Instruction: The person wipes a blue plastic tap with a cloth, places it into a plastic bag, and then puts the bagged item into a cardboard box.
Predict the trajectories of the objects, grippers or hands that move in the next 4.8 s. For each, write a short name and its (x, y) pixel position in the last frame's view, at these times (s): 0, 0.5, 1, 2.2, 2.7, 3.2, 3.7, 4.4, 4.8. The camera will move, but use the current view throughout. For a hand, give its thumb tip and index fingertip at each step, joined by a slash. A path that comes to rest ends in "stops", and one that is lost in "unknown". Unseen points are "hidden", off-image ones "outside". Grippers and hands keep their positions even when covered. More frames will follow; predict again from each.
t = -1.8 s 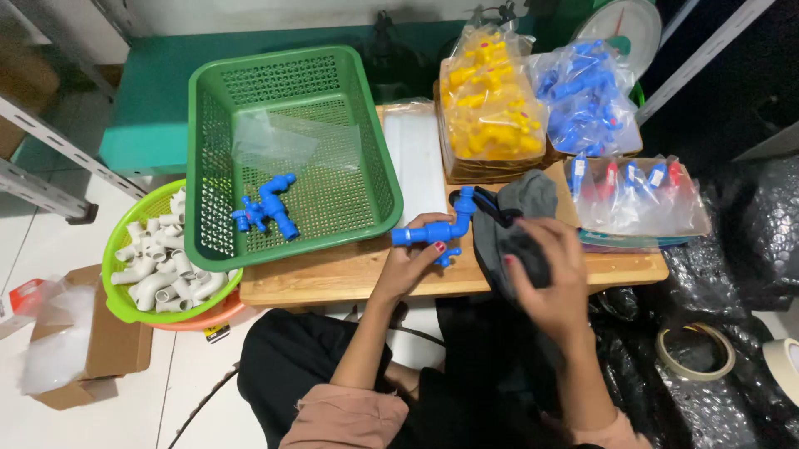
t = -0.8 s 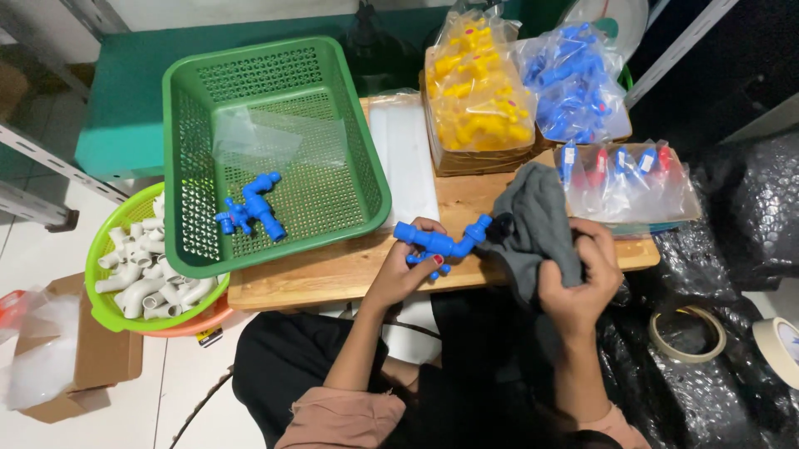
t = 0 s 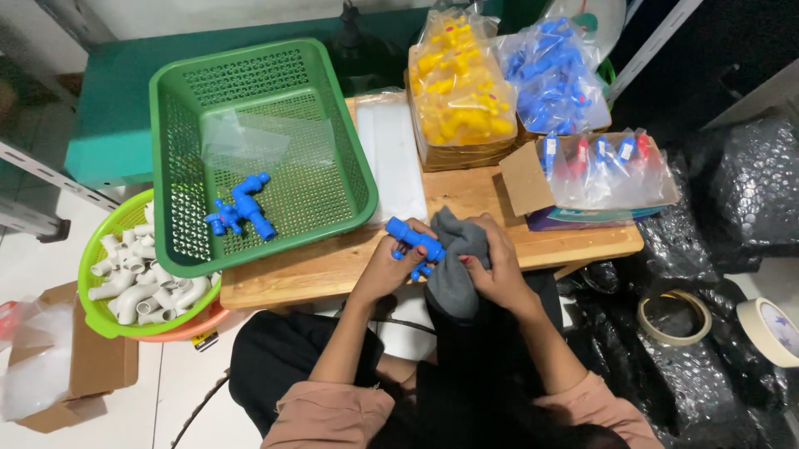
blue plastic tap: (427, 246) (430, 248) (424, 250) (461, 278) (440, 266) (438, 254) (471, 297) (440, 274) (444, 282)
grey and blue cloth: (456, 262) (468, 254) (472, 269) (483, 274) (468, 296) (475, 280) (491, 267) (465, 301) (453, 321)
left hand: (427, 245)/(434, 236) (426, 237)/(434, 240) (438, 259)/(432, 238) (445, 281)/(446, 277) (424, 233)/(428, 256) (415, 225)/(424, 248) (489, 310)/(456, 301) (408, 242)/(420, 265) (418, 255)/(421, 279)
right hand: (459, 254)/(463, 219) (462, 217)/(463, 231) (469, 239)/(472, 245) (463, 231)/(474, 258) (465, 327)/(493, 301) (476, 249)/(497, 269) (470, 235)/(467, 256) (470, 303)/(475, 274) (471, 310)/(468, 289)

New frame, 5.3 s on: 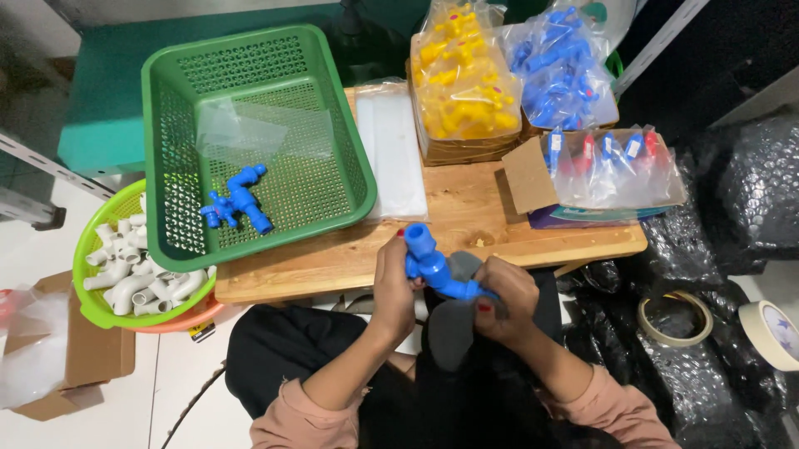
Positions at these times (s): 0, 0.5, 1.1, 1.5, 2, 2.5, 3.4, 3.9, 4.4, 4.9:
blue plastic tap: (436, 271) (427, 258) (439, 272) (426, 265) (424, 281) (429, 291) (425, 272) (427, 263) (425, 273) (423, 240)
grey and blue cloth: (454, 312) (462, 272) (471, 272) (455, 295) (493, 261) (454, 280) (454, 283) (452, 271) (450, 286) (447, 245)
left hand: (402, 239)/(414, 249) (386, 238)/(405, 249) (422, 269)/(432, 265) (399, 242)/(410, 266) (425, 278)/(417, 248) (441, 253)/(434, 275) (450, 229)/(439, 266) (439, 214)/(429, 249) (450, 230)/(439, 266) (433, 212)/(419, 228)
right hand: (473, 303)/(475, 296) (476, 297)/(483, 243) (470, 222)/(467, 264) (476, 256)/(479, 281) (537, 229)/(515, 256) (457, 301)/(458, 266) (460, 239)/(472, 261) (464, 229)/(477, 255) (455, 265)/(475, 274) (454, 203)/(464, 235)

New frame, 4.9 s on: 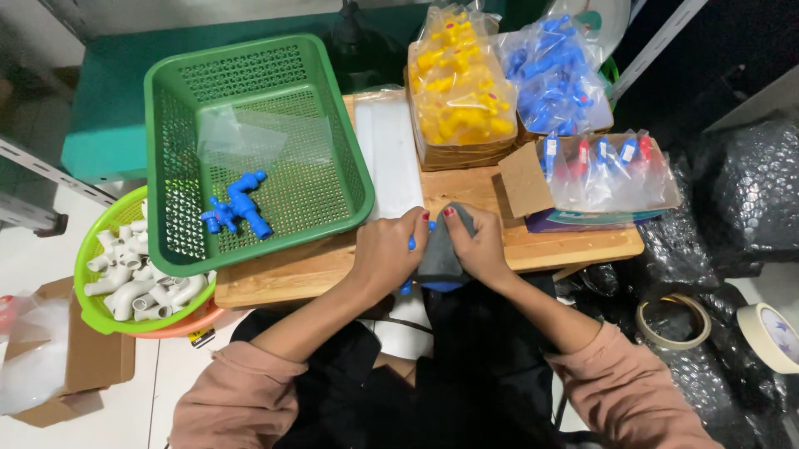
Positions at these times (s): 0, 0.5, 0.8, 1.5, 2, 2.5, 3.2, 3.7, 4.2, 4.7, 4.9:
blue plastic tap: (419, 244) (414, 310) (414, 266) (416, 273) (438, 235) (431, 243) (432, 236) (429, 231) (426, 241) (428, 237) (423, 233)
grey and blue cloth: (443, 249) (447, 304) (446, 276) (508, 256) (475, 264) (451, 245) (455, 249) (451, 247) (448, 255) stops
left hand: (429, 217)/(416, 233) (447, 283)/(426, 306) (429, 248)/(418, 254) (410, 249)/(421, 254) (438, 249)/(429, 239) (441, 258)/(429, 239) (441, 235)/(430, 243) (413, 223)/(419, 224) (407, 238)/(413, 233) (417, 230)/(421, 239) (406, 230)/(413, 230)
right hand: (450, 208)/(460, 239) (439, 314)/(453, 313) (451, 231)/(461, 260) (562, 227)/(531, 232) (470, 261)/(499, 222) (459, 246)/(474, 199) (458, 221)/(457, 207) (447, 238)/(459, 203) (437, 248)/(449, 218) (450, 215)/(456, 232) (474, 219)/(456, 209)

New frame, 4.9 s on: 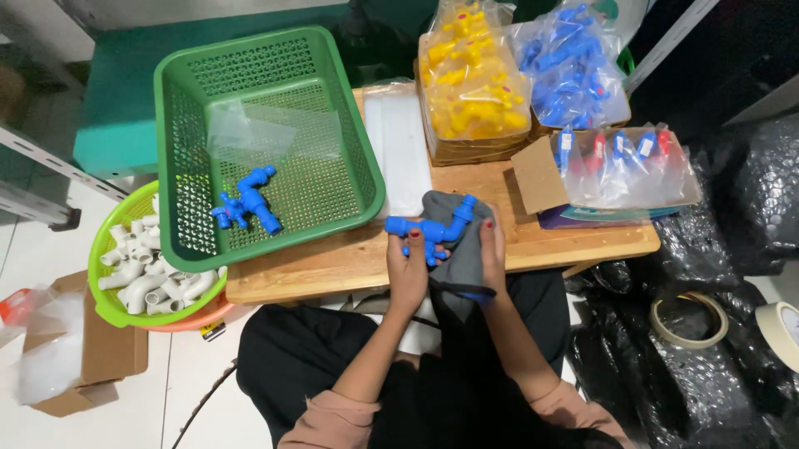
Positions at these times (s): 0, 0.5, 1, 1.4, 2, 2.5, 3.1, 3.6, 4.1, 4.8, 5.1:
blue plastic tap: (432, 231) (433, 231) (446, 239) (442, 231) (424, 230) (439, 241) (441, 243) (443, 243) (444, 246) (426, 247) (429, 245)
grey and blue cloth: (462, 253) (454, 262) (470, 254) (457, 263) (450, 271) (452, 268) (451, 267) (444, 285) (464, 274) (495, 286) (522, 265)
left hand: (415, 228)/(422, 228) (416, 227)/(420, 230) (446, 236)/(446, 238) (419, 223)/(426, 233) (398, 225)/(415, 228) (440, 234)/(434, 251) (444, 240)/(434, 249) (434, 223)/(438, 240) (442, 242)/(440, 246) (409, 223)/(430, 219) (417, 231)/(429, 227)
right hand: (485, 217)/(466, 207) (463, 244)/(483, 219) (475, 216)/(466, 224) (462, 240)/(466, 226) (462, 253)/(462, 214) (470, 233)/(463, 233) (475, 239)/(470, 240) (471, 258)/(468, 251) (462, 241)/(466, 247) (508, 274)/(493, 258) (518, 251)/(515, 232)

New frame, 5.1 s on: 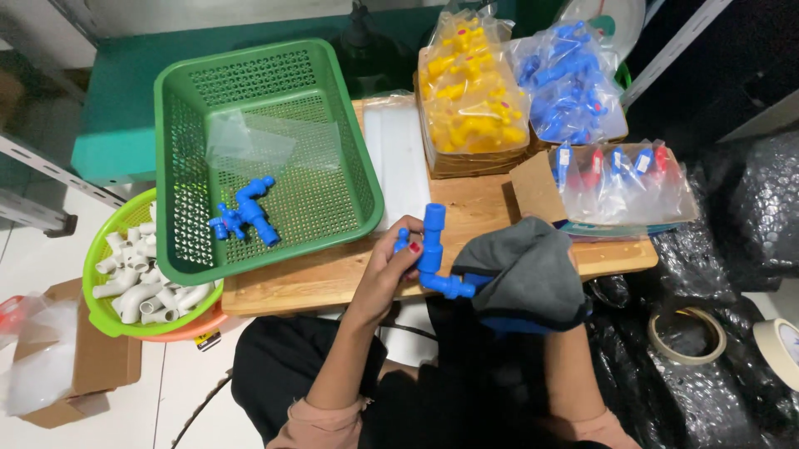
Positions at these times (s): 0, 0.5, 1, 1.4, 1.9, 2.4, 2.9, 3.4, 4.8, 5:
blue plastic tap: (429, 257) (444, 249) (440, 247) (442, 249) (438, 245) (442, 257) (441, 260) (429, 272) (439, 244) (438, 244)
grey and blue cloth: (522, 277) (450, 274) (454, 266) (454, 269) (449, 271) (460, 276) (461, 286) (453, 291) (456, 263) (458, 265)
left hand: (418, 243)/(430, 238) (419, 222)/(429, 239) (408, 226)/(426, 244) (410, 229)/(431, 246) (403, 224)/(424, 242) (412, 223)/(432, 245) (448, 226)/(447, 248) (433, 221)/(437, 250) (435, 246)/(428, 239) (438, 247)/(431, 240)
right hand: (518, 263)/(515, 244) (451, 278)/(463, 252) (444, 231)/(462, 234) (447, 243)/(452, 235) (438, 265)/(446, 240) (458, 255)/(464, 250) (448, 256)/(455, 249) (463, 259)/(474, 246) (439, 273)/(454, 227) (450, 239)/(448, 239)

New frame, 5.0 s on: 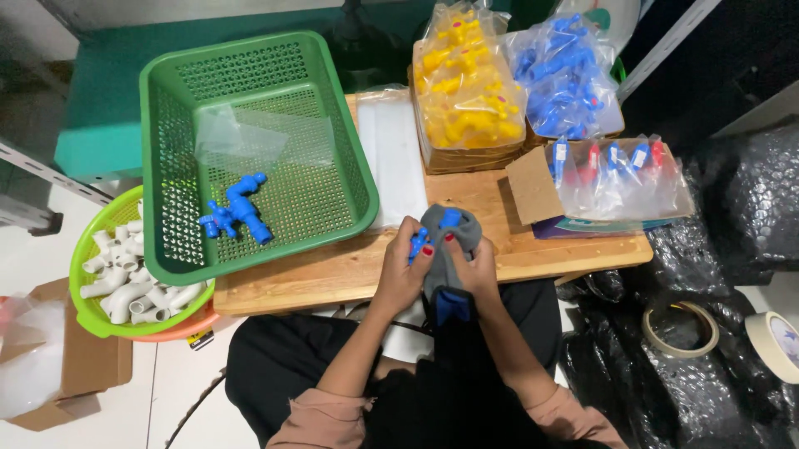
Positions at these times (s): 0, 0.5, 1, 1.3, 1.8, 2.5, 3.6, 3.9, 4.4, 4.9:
blue plastic tap: (431, 242) (431, 240) (428, 235) (427, 233) (429, 231) (422, 254) (426, 259) (428, 263) (459, 227) (444, 254)
grey and blue cloth: (451, 262) (446, 259) (445, 260) (444, 257) (444, 259) (453, 269) (446, 267) (453, 274) (470, 262) (506, 274)
left hand: (430, 245)/(423, 238) (421, 239)/(420, 239) (411, 233)/(416, 239) (410, 227)/(415, 237) (408, 226)/(415, 237) (393, 218)/(414, 237) (400, 221)/(423, 245) (399, 223)/(426, 250) (446, 247)/(435, 226) (423, 245)/(429, 235)
right hand: (443, 236)/(441, 235) (431, 236)/(434, 235) (433, 233)/(435, 228) (430, 245)/(435, 227) (434, 232)/(438, 224) (438, 250)/(442, 240) (423, 234)/(437, 226) (428, 251)/(444, 234) (478, 233)/(486, 225) (488, 251)/(486, 235)

